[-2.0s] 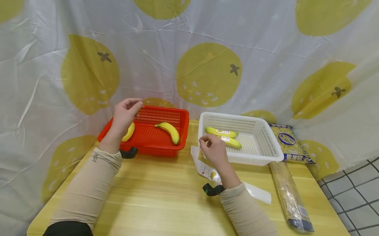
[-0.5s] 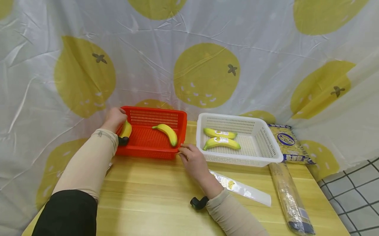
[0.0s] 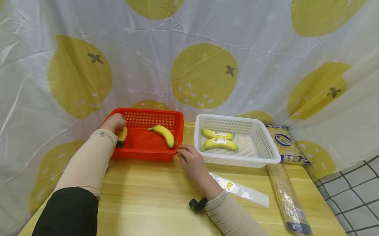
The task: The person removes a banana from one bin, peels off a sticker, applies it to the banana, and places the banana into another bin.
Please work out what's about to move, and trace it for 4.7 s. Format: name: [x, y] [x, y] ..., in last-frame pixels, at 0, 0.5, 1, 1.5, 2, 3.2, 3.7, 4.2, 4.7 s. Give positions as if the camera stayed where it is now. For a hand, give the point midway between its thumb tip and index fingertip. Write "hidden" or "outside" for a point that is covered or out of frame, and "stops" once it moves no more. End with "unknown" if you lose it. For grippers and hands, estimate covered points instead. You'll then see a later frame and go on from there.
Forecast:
yellow banana: [125, 136] [127, 137] [130, 139] [132, 139] [137, 139] [149, 131] [148, 131] [147, 129] [149, 127]

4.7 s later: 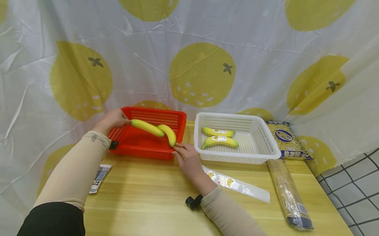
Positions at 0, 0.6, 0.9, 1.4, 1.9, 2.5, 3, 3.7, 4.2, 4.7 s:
yellow banana: [148, 127] [141, 132] [145, 158] [171, 182] [183, 188] [188, 190] stops
white sticker backing strip: [226, 182] [226, 182] [226, 182] [226, 182] [217, 178] [215, 177] [211, 174] [208, 173] [203, 174] [203, 174]
banana label sticker: [211, 175] [211, 175] [211, 175] [211, 175] [211, 175] [211, 175] [208, 176] [203, 174] [197, 174] [198, 172]
left hand: [124, 125] [115, 131] [117, 158] [145, 177] [158, 188] [167, 195] [178, 194] [180, 193] [187, 178] [186, 176]
right hand: [168, 150] [173, 150] [176, 150] [198, 158] [213, 164] [212, 169] [209, 174] [208, 172] [199, 171] [199, 170]

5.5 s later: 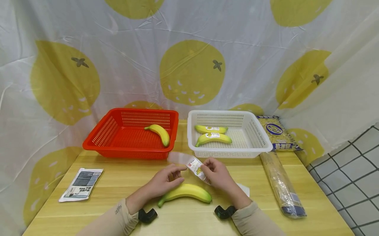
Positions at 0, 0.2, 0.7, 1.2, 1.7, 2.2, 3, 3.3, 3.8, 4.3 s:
white sticker backing strip: [200, 170] [196, 171] [193, 175] [192, 176] [191, 173] [188, 172] [189, 171] [190, 171] stops
banana label sticker: [196, 167] [193, 168] [192, 175] [190, 177] [188, 176] [186, 173] stops
right hand: [197, 169] [195, 170] [189, 173] [187, 173] [185, 175] [188, 174] [187, 172] [188, 172] [189, 171] [193, 170]

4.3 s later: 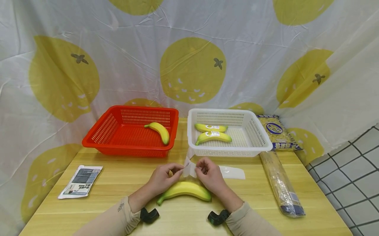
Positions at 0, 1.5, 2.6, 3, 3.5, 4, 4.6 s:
white sticker backing strip: [192, 170] [196, 164] [207, 166] stops
banana label sticker: [186, 170] [185, 167] [189, 174] [188, 178] [186, 180] [185, 187] [185, 185]
left hand: [179, 172] [178, 170] [179, 173] [178, 175] [177, 177] [177, 185] [178, 184]
right hand: [192, 169] [193, 166] [189, 171] [187, 173] [186, 178] [186, 185] [186, 184]

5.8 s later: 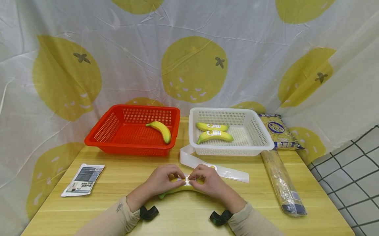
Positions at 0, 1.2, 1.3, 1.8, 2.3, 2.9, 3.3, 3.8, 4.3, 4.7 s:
yellow banana: [186, 184] [186, 184] [187, 184] [187, 182] [187, 182] [205, 186] [215, 188] [219, 189] [225, 159] [223, 133]
banana label sticker: [187, 181] [188, 181] [188, 181] [189, 180] [190, 180] [208, 184] [218, 186] [222, 187] [229, 157] [227, 130]
left hand: [180, 182] [180, 181] [180, 181] [181, 181] [178, 181] [184, 154] [189, 146] stops
right hand: [186, 182] [188, 182] [187, 182] [186, 182] [190, 184] [212, 188] [222, 191] [226, 192] [234, 164] [232, 136]

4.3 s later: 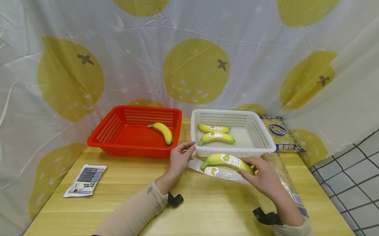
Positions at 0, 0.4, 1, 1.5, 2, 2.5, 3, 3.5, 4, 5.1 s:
yellow banana: [227, 161] [225, 135] [218, 139] [216, 142] stops
banana label sticker: [231, 159] [229, 132] [219, 137] [218, 140] stops
left hand: [191, 145] [191, 145] [191, 145] [191, 145] [191, 145] [191, 145] [191, 146] [175, 130] [139, 104] [145, 119]
right hand: [236, 166] [234, 138] [228, 137] [227, 141] [226, 146] [225, 145] [220, 142] [203, 137] [173, 143] [174, 143]

